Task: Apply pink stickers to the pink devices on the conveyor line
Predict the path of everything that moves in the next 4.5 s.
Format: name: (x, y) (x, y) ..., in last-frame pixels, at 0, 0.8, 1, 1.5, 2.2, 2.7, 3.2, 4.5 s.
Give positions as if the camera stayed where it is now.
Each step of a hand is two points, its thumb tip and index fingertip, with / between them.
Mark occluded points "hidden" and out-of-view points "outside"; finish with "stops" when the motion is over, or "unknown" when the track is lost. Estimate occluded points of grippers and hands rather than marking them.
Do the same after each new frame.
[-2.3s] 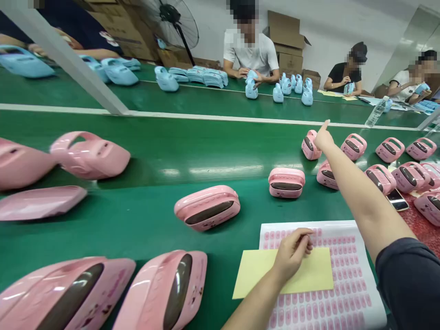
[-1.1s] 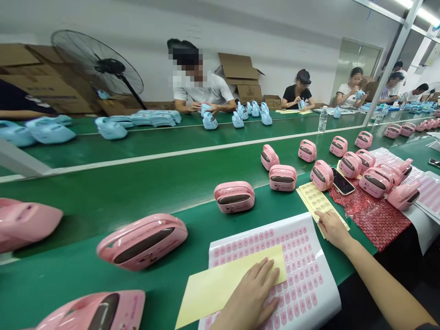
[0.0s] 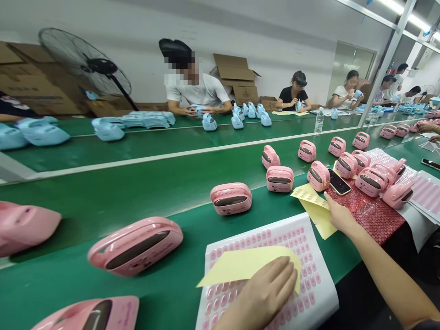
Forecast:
blank yellow backing sheet: (249, 265) (314, 205) (311, 205) (309, 205) (313, 208) (312, 208) (312, 207) hidden
yellow sheet of small labels: (315, 198) (324, 187) (321, 196) (316, 197) (316, 196) (310, 201) (315, 193) (317, 210)
left hand: (290, 282)/(300, 275) (319, 221)/(323, 224) (316, 220)/(323, 213) (312, 219)/(316, 217) (314, 219)/(319, 226) (316, 232)/(320, 242) (321, 233)/(326, 237) (323, 243)/(330, 230)
right hand: (334, 212)/(325, 195) (344, 211)/(333, 191) (337, 212)/(326, 197) (324, 216)/(316, 199) (332, 211)/(325, 197) (321, 219)/(314, 206) (329, 208)/(322, 191) (341, 218)/(341, 211)

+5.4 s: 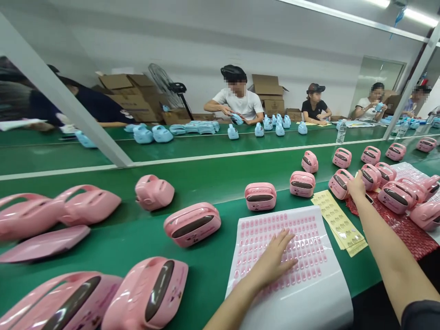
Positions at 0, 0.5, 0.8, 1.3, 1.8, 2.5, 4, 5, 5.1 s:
pink device with handle and cartoon print: (340, 184) (295, 253) (272, 258) (278, 262) (278, 263) (274, 261) (291, 255) (256, 250) (252, 254)
left hand: (293, 263)/(297, 236) (282, 266)/(296, 238) (247, 260)/(257, 242) (252, 256)/(263, 244) (253, 258)/(266, 243) (253, 251)/(262, 235) (280, 240)/(274, 235) (235, 246)/(242, 235) (231, 250)/(239, 240)
right hand: (347, 179)/(357, 170) (313, 236)/(313, 223) (349, 217)/(349, 218) (348, 219)/(348, 221) (348, 218)/(349, 221) (348, 216)/(349, 220) (296, 243)/(303, 248) (292, 220)/(285, 205) (286, 221)/(276, 207)

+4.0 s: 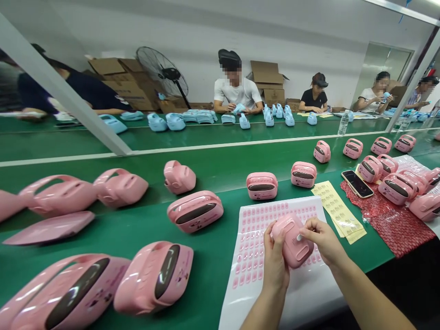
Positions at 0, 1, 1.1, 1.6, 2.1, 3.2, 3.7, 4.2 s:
pink device with handle and cartoon print: (292, 241) (258, 236) (254, 240) (249, 236) (255, 239) (257, 244) (256, 252) (270, 260)
left hand: (282, 227)/(276, 222) (238, 232)/(244, 222) (234, 236)/(242, 227) (222, 242)/(241, 222) (235, 241)/(254, 220) (242, 246)/(257, 226) (238, 255)/(252, 235) (272, 290)/(256, 240)
right hand: (298, 230)/(304, 235) (293, 209)/(286, 195) (287, 210)/(277, 196) (286, 208)/(288, 198) (270, 229)/(279, 217) (279, 235)/(277, 223) (269, 241)/(279, 207) (274, 240)/(264, 213)

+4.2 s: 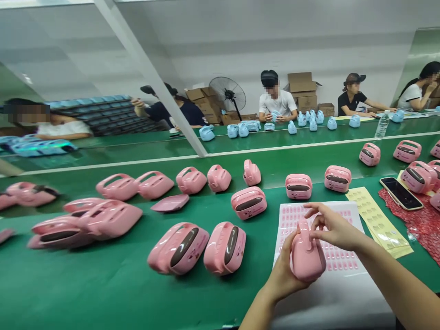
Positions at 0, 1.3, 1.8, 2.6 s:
pink device with handle and cartoon print: (307, 252) (309, 260) (316, 230) (331, 156)
left hand: (307, 280)/(295, 232) (303, 286)/(296, 242) (312, 255)/(298, 206) (324, 233)/(328, 229)
right hand: (311, 234)/(303, 208) (305, 258)/(311, 213) (328, 203)/(328, 191) (343, 150)/(347, 144)

